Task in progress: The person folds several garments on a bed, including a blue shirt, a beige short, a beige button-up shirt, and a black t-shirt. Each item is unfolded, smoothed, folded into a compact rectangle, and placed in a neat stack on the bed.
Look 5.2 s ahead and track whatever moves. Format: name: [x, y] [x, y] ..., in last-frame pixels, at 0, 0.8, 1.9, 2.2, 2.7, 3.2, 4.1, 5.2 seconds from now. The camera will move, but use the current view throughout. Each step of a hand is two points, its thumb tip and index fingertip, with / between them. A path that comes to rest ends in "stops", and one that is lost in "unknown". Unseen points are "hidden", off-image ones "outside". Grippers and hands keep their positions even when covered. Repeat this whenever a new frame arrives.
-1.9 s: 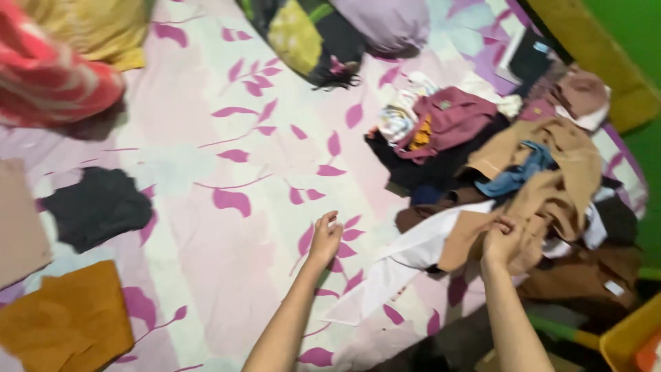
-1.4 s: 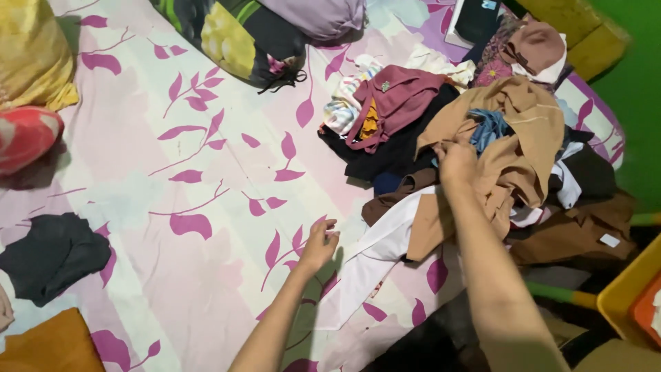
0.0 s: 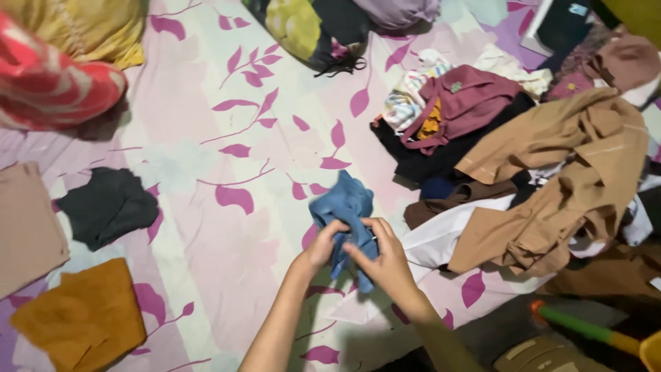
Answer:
blue boxer shorts: [344, 219] [330, 231] [334, 255] [335, 241] [312, 167] [319, 222] [299, 227] [310, 231]
left hand: [343, 225]/[356, 229] [278, 236]/[283, 228] [251, 246]/[273, 252] [261, 242]/[269, 241] [230, 214]/[213, 203] [295, 266]/[289, 264] [220, 249]/[209, 231] [233, 239]/[233, 232]
right hand: [350, 249]/[364, 219] [395, 222]/[393, 215] [412, 240]/[404, 218] [397, 227]/[385, 210] [395, 191]/[397, 178] [332, 277]/[334, 246] [390, 219]/[390, 198] [365, 198]/[365, 177]

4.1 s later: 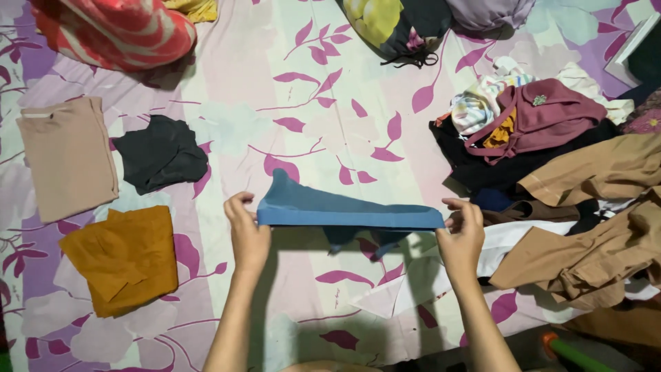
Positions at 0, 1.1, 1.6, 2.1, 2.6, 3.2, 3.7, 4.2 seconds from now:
blue boxer shorts: [346, 212] [346, 218] [338, 183] [372, 226] [456, 138] stops
tan button-up shirt: [599, 222] [599, 222] [599, 222] [599, 222] outside [580, 207] [570, 176] [517, 135]
left hand: [261, 216]/[254, 197] [268, 209]/[269, 202] [270, 217]/[271, 212] [383, 214]/[391, 199] [531, 235]/[535, 206] [491, 183]/[485, 172] [538, 220]/[571, 208] [519, 166]/[539, 138]
right hand: [438, 224]/[445, 202] [408, 196]/[412, 175] [415, 197]/[417, 193] [392, 221]/[399, 208] [611, 247]/outside [597, 271]/[620, 291] [508, 222]/[513, 212] [569, 251]/[589, 244]

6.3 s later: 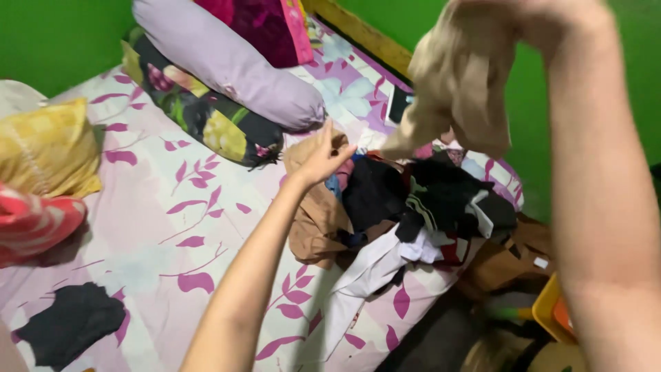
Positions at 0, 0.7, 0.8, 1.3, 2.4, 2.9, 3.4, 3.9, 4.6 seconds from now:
beige shorts: [460, 77] [218, 249] [197, 253] [207, 213] [185, 204] [210, 238] [213, 246] [150, 219] [205, 284]
left hand: [357, 156]/[335, 121] [135, 208]/[137, 190] [105, 223]/[108, 209] [148, 202]/[150, 183] [57, 200]/[69, 190] [125, 233]/[76, 208] [122, 259]/[117, 252] [100, 293]/[88, 285] [163, 332]/[160, 331]
right hand: [441, 29]/[435, 22] [310, 122]/[293, 106] [285, 126]/[276, 119] [180, 178]/[157, 160] [234, 132]/[230, 132] [227, 173]/[223, 161] [237, 179]/[230, 173] [212, 200]/[209, 194] [250, 260]/[245, 251]

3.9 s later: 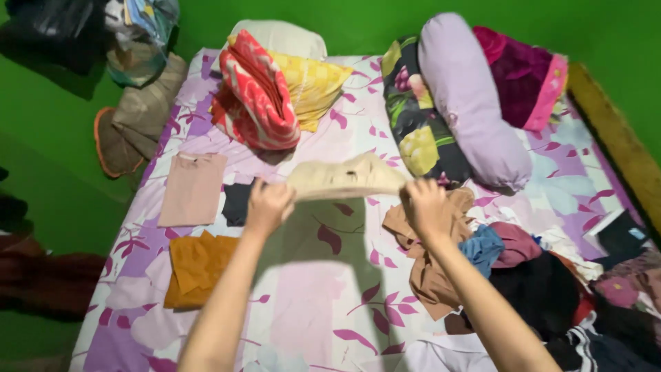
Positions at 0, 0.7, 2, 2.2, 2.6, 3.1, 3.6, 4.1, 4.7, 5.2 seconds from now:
beige shorts: [346, 178] [328, 244] [265, 209] [202, 176] [189, 188] stops
tan button-up shirt: [432, 253] [432, 253] [432, 253] [432, 253] [432, 253] [432, 253] [428, 241] [407, 262] [377, 275] [363, 280]
left hand: [293, 205]/[292, 195] [290, 257]/[287, 255] [243, 232]/[249, 247] [188, 202]/[195, 205] [205, 216]/[182, 224] [345, 265]/[336, 239] [421, 303]/[420, 288] [362, 299]/[373, 304] [352, 277]/[342, 270] [313, 271]/[306, 262]
right hand: [403, 197]/[405, 192] [376, 257]/[376, 248] [278, 181]/[279, 174] [221, 137]/[226, 120] [225, 173]/[232, 151] [413, 272]/[424, 265] [475, 302]/[482, 298] [428, 307]/[439, 304] [333, 342]/[337, 333] [374, 271]/[400, 263]

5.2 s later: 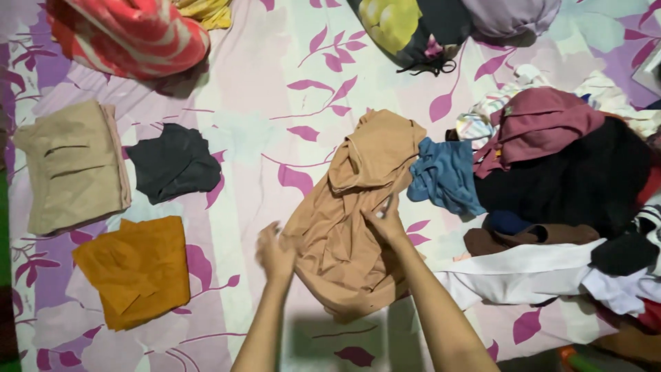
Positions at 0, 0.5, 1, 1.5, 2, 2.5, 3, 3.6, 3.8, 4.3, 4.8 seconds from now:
tan button-up shirt: [353, 217] [341, 222] [325, 251] [376, 298] [352, 302] [319, 265] [271, 243] [308, 341] [315, 345] outside outside
left hand: [289, 233]/[278, 225] [343, 224]/[335, 205] [318, 229]/[328, 198] [251, 214]/[260, 210] [337, 187]/[286, 138] [279, 237]/[293, 186] [125, 271]/[141, 200] [264, 349]/[212, 269] [263, 352]/[200, 272] outside/[279, 367] outside/[291, 339]
right hand: [364, 209]/[393, 189] [361, 209]/[343, 191] [354, 221]/[370, 230] [567, 292]/[532, 244] [369, 244]/[341, 216] [390, 200]/[335, 158] [364, 222]/[365, 196] outside/[266, 308] [324, 352]/[317, 281] [336, 313]/[336, 278] [355, 327]/[348, 282]

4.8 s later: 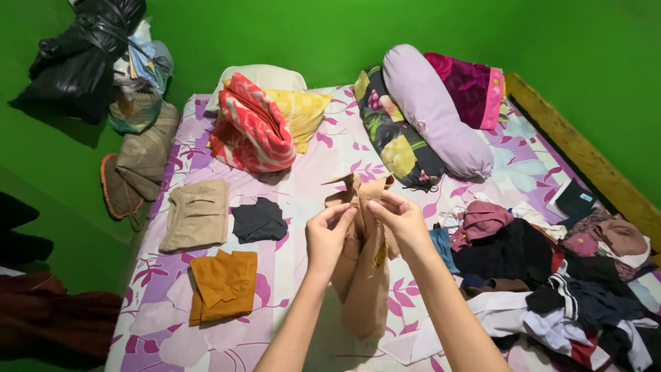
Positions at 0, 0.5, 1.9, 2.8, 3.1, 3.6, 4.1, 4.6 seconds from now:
tan button-up shirt: [362, 253] [352, 273] [357, 272] [356, 274] [357, 277] [354, 275] [349, 279] [347, 273]
left hand: [353, 212]/[351, 207] [362, 223]/[357, 223] [365, 228]/[361, 229] [357, 223]/[354, 222] [360, 227]/[359, 223] [354, 230]/[353, 226] [355, 227]/[354, 222] [340, 208]/[340, 204]
right hand: [373, 204]/[371, 194] [369, 219]/[368, 215] [376, 225]/[375, 221] [366, 228]/[365, 216] [371, 223]/[368, 215] [364, 237]/[361, 225] [369, 227]/[365, 222] [366, 247]/[378, 231]

